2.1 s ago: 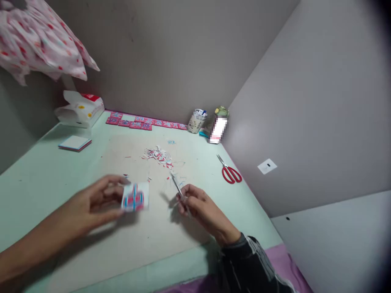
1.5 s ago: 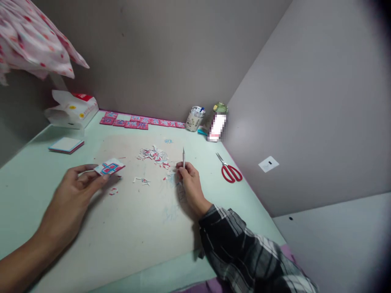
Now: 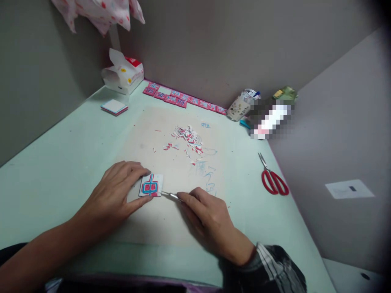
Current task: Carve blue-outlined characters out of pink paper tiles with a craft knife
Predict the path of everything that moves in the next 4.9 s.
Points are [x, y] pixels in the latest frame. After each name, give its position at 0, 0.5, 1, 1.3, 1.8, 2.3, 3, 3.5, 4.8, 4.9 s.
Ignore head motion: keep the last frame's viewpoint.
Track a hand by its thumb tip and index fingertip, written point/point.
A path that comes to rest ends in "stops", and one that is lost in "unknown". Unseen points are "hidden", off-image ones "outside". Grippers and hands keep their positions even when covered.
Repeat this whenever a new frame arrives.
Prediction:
left hand: [152, 192]/[149, 176] [153, 194]/[149, 181] [155, 191]/[148, 186] [155, 191]/[148, 186] [155, 191]/[148, 185] [156, 192]/[149, 185] [153, 194]/[152, 179] [153, 195]/[157, 178] stops

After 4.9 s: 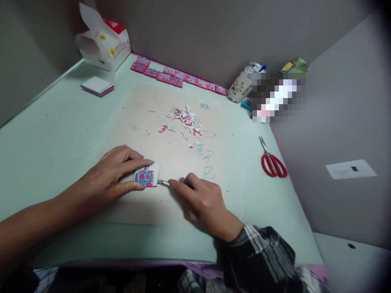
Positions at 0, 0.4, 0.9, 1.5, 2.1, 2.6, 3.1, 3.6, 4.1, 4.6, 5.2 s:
left hand: [144, 179]/[154, 164] [152, 182]/[149, 166] [147, 182]/[151, 169] [150, 185]/[151, 169] [148, 182]/[148, 152] [148, 183]/[147, 152] [149, 182]/[146, 155] stops

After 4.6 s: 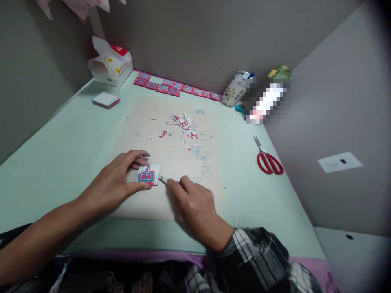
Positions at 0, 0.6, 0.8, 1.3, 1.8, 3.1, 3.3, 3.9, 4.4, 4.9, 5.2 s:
silver craft knife: [167, 182] [167, 182] [169, 173] [177, 171] [189, 164] [165, 186] [164, 187] [163, 185] stops
small pink rectangular offcut: hidden hidden hidden hidden [172, 158] [178, 165] stops
left hand: [153, 182]/[148, 157] [152, 181]/[148, 158] [152, 180]/[146, 158] [158, 182]/[154, 181] [163, 159]/[167, 154] [149, 182]/[136, 171] [151, 181]/[138, 173] [150, 179]/[140, 174] [149, 179]/[140, 177] [152, 178]/[140, 171] [153, 178]/[143, 176]
right hand: [181, 194]/[170, 184] [179, 191]/[169, 181] [177, 180]/[170, 177] [182, 177]/[175, 171] [192, 170]/[187, 165] [174, 193]/[165, 186] [172, 192]/[164, 186] [174, 193]/[165, 186] stops

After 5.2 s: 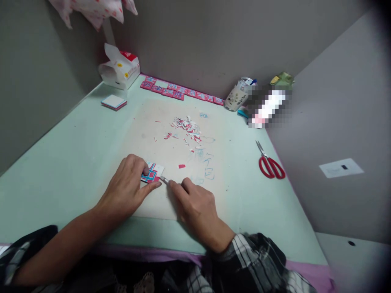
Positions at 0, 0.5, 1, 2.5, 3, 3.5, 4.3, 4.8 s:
left hand: [158, 178]/[148, 176] [155, 177]/[149, 179] [155, 176]/[150, 178] [156, 175]/[154, 179] [163, 178]/[158, 146] [154, 179]/[148, 162] stops

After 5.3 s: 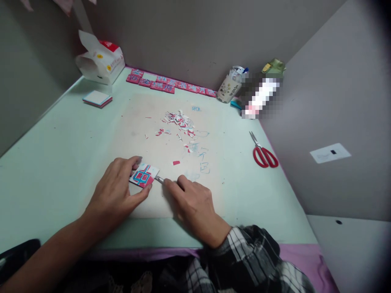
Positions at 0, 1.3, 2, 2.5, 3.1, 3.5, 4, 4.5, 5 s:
silver craft knife: [163, 181] [162, 178] [167, 179] [167, 178] [167, 178] [167, 178] [168, 175] [167, 174] [164, 184]
left hand: [146, 179]/[142, 161] [149, 178]/[143, 175] [149, 179]/[143, 176] [149, 179]/[143, 175] [148, 181]/[143, 176] [149, 180]/[143, 176] [148, 182]/[143, 176] [146, 183]/[142, 177] [145, 184]/[141, 174]
right hand: [177, 193]/[165, 183] [175, 190]/[165, 182] [178, 188]/[170, 183] [179, 187]/[170, 184] [177, 186]/[170, 183] [178, 185]/[170, 182] [179, 181]/[170, 178] [176, 179]/[169, 176] [176, 194]/[166, 188]

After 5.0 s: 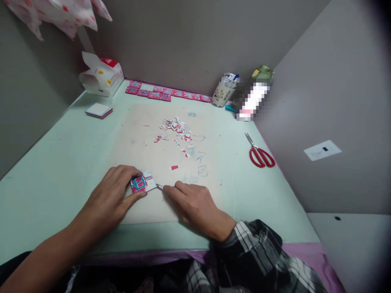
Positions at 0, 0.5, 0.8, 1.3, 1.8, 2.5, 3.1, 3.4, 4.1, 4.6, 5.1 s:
left hand: [144, 188]/[141, 179] [150, 188]/[148, 185] [146, 183]/[145, 183] [146, 187]/[145, 187] [142, 189]/[138, 172] stops
right hand: [175, 197]/[165, 192] [169, 196]/[161, 193] [173, 197]/[165, 194] [173, 196]/[165, 194] [172, 194]/[162, 192] [171, 195]/[161, 188] [169, 195]/[159, 190] [173, 194]/[162, 189] [172, 191]/[163, 187] stops

